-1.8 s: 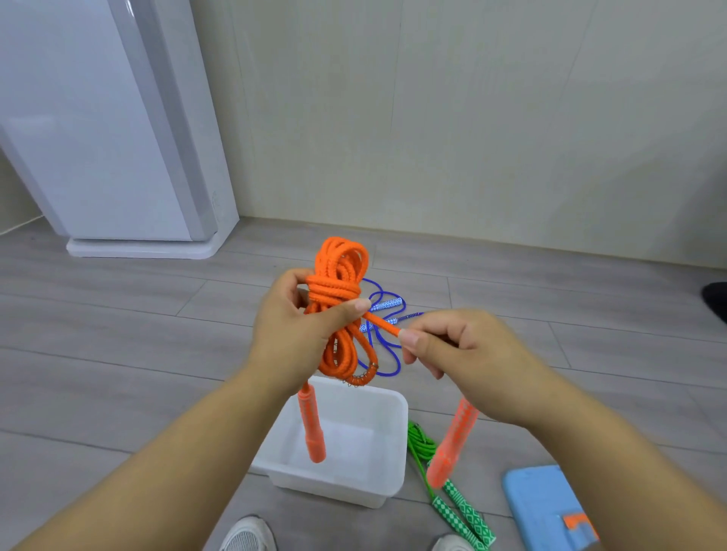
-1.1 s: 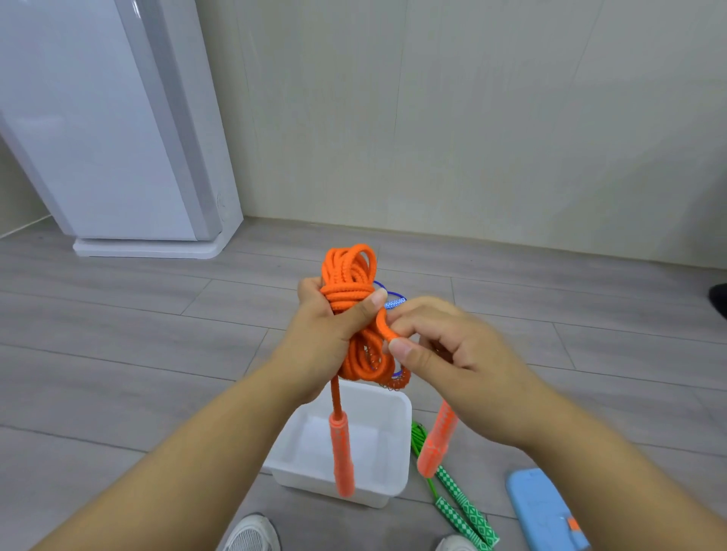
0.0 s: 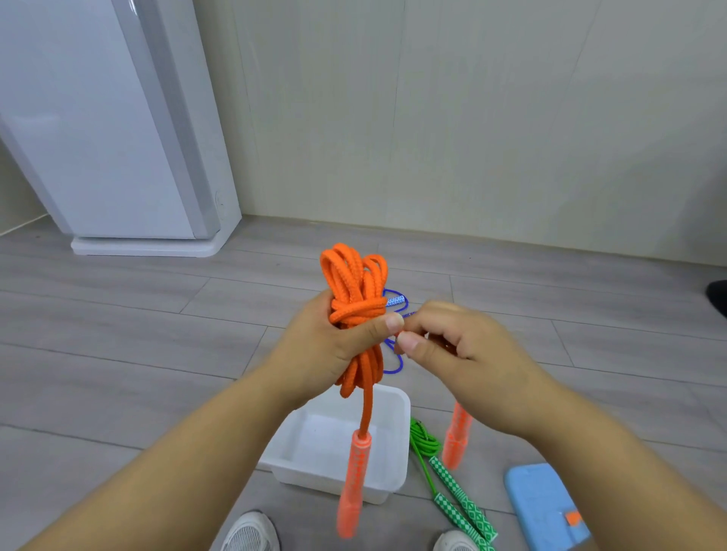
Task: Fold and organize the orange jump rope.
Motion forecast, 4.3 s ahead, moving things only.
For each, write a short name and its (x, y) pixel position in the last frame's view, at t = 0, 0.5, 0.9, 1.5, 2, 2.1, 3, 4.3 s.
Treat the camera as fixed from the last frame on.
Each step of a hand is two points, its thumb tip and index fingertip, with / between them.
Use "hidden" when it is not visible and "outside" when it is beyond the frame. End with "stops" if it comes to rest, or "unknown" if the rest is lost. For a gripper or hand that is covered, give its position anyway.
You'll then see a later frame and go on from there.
orange jump rope: (359, 309) (377, 306) (376, 300) (354, 288) (344, 285) (343, 284) (349, 280) (368, 294)
left hand: (399, 315)/(380, 316) (374, 298)/(398, 307) (398, 316)/(399, 299) (378, 286)/(361, 285) (360, 281)/(352, 281) (355, 282)/(355, 282) (352, 304)/(354, 293) (370, 319)/(373, 313)
right hand: (400, 334)/(397, 350) (372, 331)/(403, 330) (378, 327)/(395, 336) (415, 324)/(411, 334) (406, 315)/(402, 275) (420, 329)/(395, 276) (415, 287)/(396, 288) (421, 252)/(400, 279)

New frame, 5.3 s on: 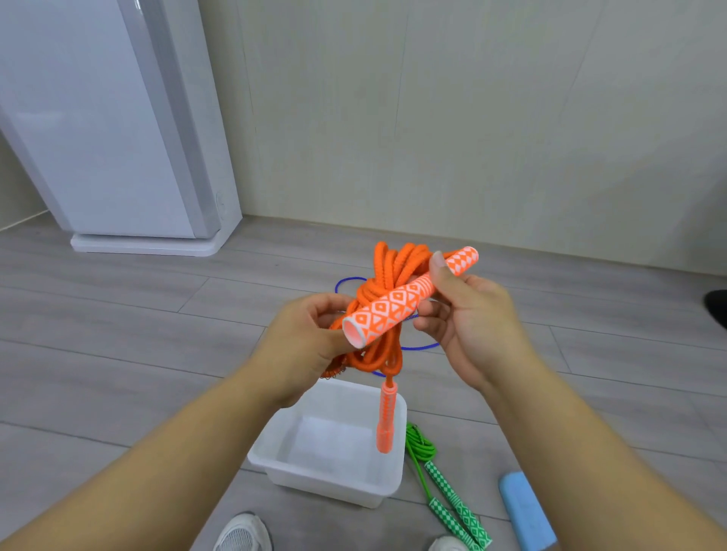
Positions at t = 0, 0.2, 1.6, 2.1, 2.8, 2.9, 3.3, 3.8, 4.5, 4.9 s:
orange jump rope: (382, 300) (385, 298) (383, 294) (383, 305) (385, 303) (386, 303) (396, 295) (394, 284) (395, 266) (386, 250)
left hand: (376, 332)/(372, 311) (374, 326)/(376, 309) (370, 336)/(379, 312) (382, 350)/(384, 338) (379, 346)/(378, 316) (384, 349)/(381, 316) (400, 358)/(399, 308) (412, 360)/(396, 296) (390, 299)/(384, 270) (338, 239)/(378, 258)
right hand: (428, 252)/(419, 275) (435, 246)/(427, 275) (438, 254)/(428, 275) (436, 256)/(431, 287) (441, 257)/(435, 276) (442, 256)/(440, 276) (459, 251)/(452, 263) (456, 250)/(450, 263) (453, 258)/(449, 267) (426, 268)/(414, 267)

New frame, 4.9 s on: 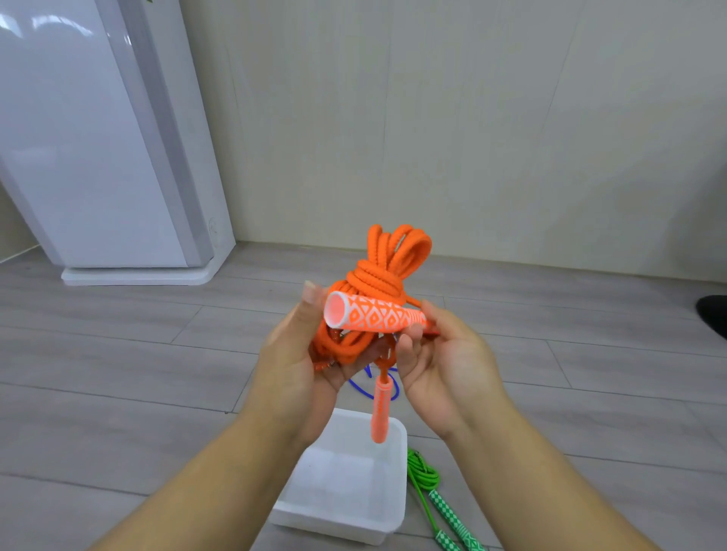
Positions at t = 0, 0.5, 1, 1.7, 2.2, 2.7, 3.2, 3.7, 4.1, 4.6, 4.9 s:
orange jump rope: (374, 284) (364, 269) (366, 255) (375, 256) (343, 259) (361, 276) (356, 299) (347, 287) (346, 290) (350, 292) (349, 297)
left hand: (324, 278)/(366, 292) (345, 305)/(351, 267) (349, 303)/(343, 255) (385, 317)/(357, 273) (321, 284)/(322, 247) (339, 306)/(359, 274) (330, 298)/(340, 290) (345, 303)/(365, 315) (351, 306)/(368, 312) (355, 324)/(370, 314) (353, 329)/(371, 315)
right hand: (414, 299)/(402, 298) (414, 295)/(405, 294) (405, 296)/(378, 271) (416, 282)/(389, 279) (430, 276)/(411, 285) (407, 281)/(413, 275) (389, 285)/(403, 279) (403, 279)/(411, 282) (428, 277)/(430, 283) (408, 286)/(422, 273) (403, 289)/(425, 272)

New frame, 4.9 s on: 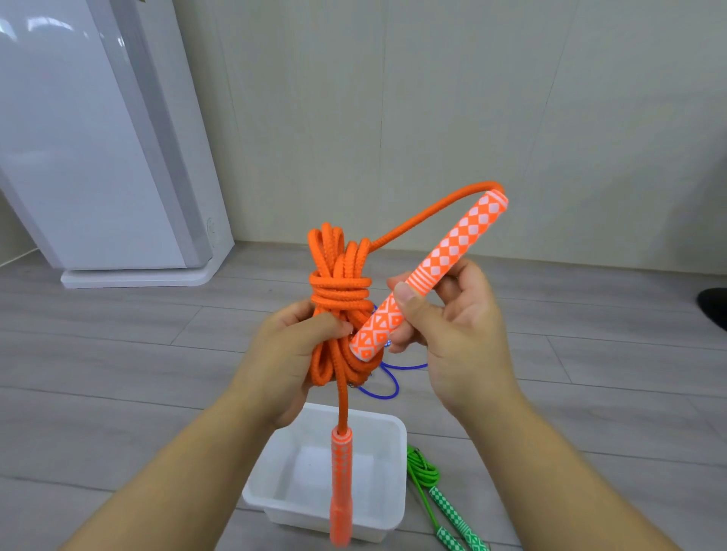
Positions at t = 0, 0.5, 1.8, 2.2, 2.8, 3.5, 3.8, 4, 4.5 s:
orange jump rope: (341, 295) (357, 299) (374, 287) (394, 279) (378, 282) (427, 291) (447, 294) (462, 299) (473, 306)
left hand: (346, 328)/(364, 314) (332, 321)/(374, 311) (369, 352)/(380, 316) (384, 373)/(396, 303) (388, 370)/(379, 306) (401, 367)/(372, 318) (384, 373)/(379, 343) (369, 385)/(372, 363) (358, 412)/(371, 399)
right hand: (394, 286)/(417, 269) (408, 279)/(431, 263) (393, 300)/(465, 231) (415, 297)/(476, 221) (396, 290)/(396, 323) (390, 308)/(414, 253) (416, 301)/(448, 260) (433, 301)/(466, 272) (455, 307)/(471, 282)

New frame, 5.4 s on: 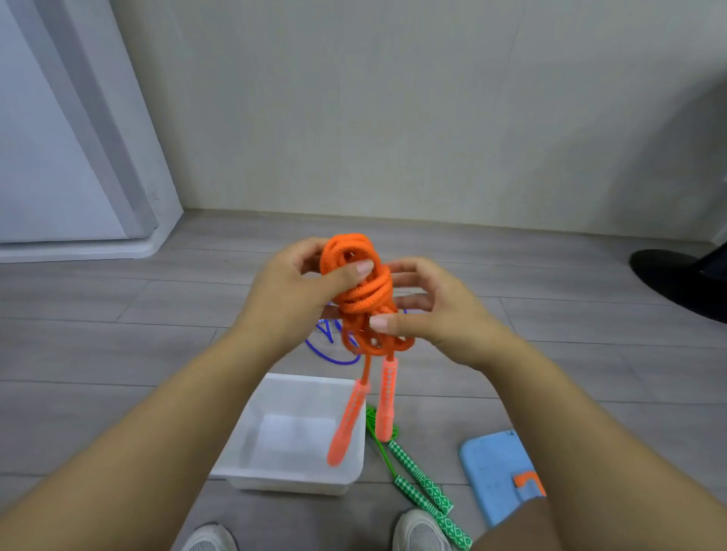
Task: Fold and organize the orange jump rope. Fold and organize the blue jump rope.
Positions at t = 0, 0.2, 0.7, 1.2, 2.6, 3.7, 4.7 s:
orange jump rope: (365, 295) (398, 285) (445, 387) (418, 400) (400, 411) stops
blue jump rope: (329, 335) (329, 335) (329, 335) (329, 335) (325, 274) (336, 274) (343, 258)
left hand: (373, 266)/(365, 252) (395, 253)/(391, 245) (391, 372)/(391, 360) (346, 382)/(347, 378) (334, 327)/(338, 331) (326, 349)/(329, 347) (331, 275)/(331, 277)
right hand: (371, 328)/(375, 272) (393, 315)/(374, 289) (435, 402)/(448, 388) (407, 403)/(424, 395) (365, 357)/(365, 356) (399, 326)/(401, 330) (389, 283)/(395, 284)

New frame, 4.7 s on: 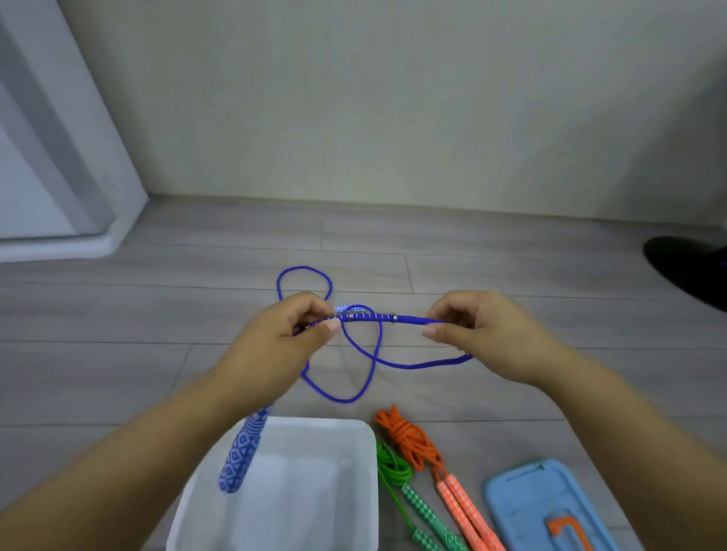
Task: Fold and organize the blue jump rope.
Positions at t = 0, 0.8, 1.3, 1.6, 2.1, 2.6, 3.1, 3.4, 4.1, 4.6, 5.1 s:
blue jump rope: (366, 324) hidden hidden hidden hidden hidden hidden hidden hidden outside outside
left hand: (336, 320)/(338, 327) outside outside (330, 492)/(352, 482) (61, 449)/(102, 519) (177, 420)/(254, 426) (170, 408)/(235, 393) (10, 387)/(121, 392) outside (214, 444)/(239, 453) (247, 451)/(256, 469)
right hand: (419, 330)/(428, 332) (422, 393)/(406, 443) (415, 398)/(420, 435) (379, 417)/(373, 432) (485, 395)/(493, 425) (302, 494)/(291, 480) outside outside (405, 533)/(414, 548) (316, 422)/(304, 459) (283, 423)/(289, 391)

